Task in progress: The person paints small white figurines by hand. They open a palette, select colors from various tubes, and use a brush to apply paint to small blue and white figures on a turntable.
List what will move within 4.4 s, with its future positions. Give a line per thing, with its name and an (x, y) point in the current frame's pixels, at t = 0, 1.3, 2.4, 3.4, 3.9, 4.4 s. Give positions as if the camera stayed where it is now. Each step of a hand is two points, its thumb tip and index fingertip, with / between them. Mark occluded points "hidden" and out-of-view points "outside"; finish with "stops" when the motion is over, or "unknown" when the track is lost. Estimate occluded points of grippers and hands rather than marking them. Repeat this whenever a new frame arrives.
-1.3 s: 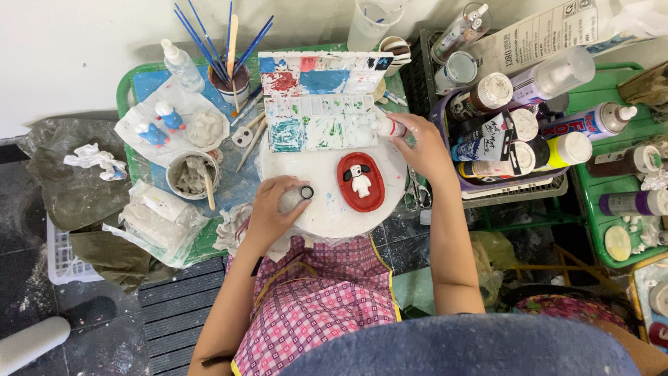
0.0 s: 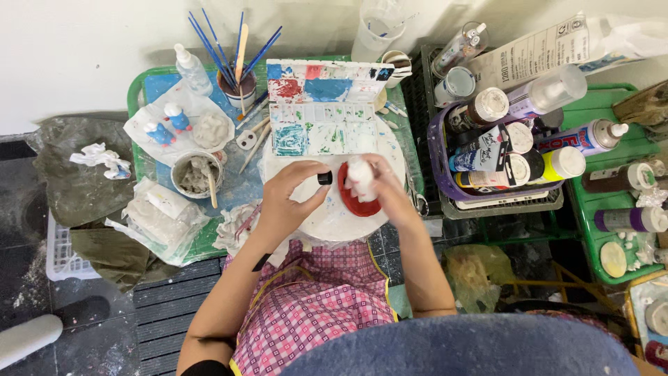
small white paint bottle: (361, 176) (311, 206) (304, 216) (300, 228) (303, 232) (244, 222)
black bottle cap: (325, 179) (294, 186) (288, 201) (281, 217) (286, 217) (246, 209)
left hand: (324, 189)/(324, 169) (298, 195)/(295, 177) (290, 209)/(279, 187) (289, 218)/(292, 188) (306, 211)/(310, 196) (256, 212)/(241, 196)
right hand: (369, 183)/(359, 160) (317, 210)/(311, 188) (298, 224)/(293, 201) (295, 236)/(284, 207) (293, 248)/(286, 216) (292, 218)/(293, 190)

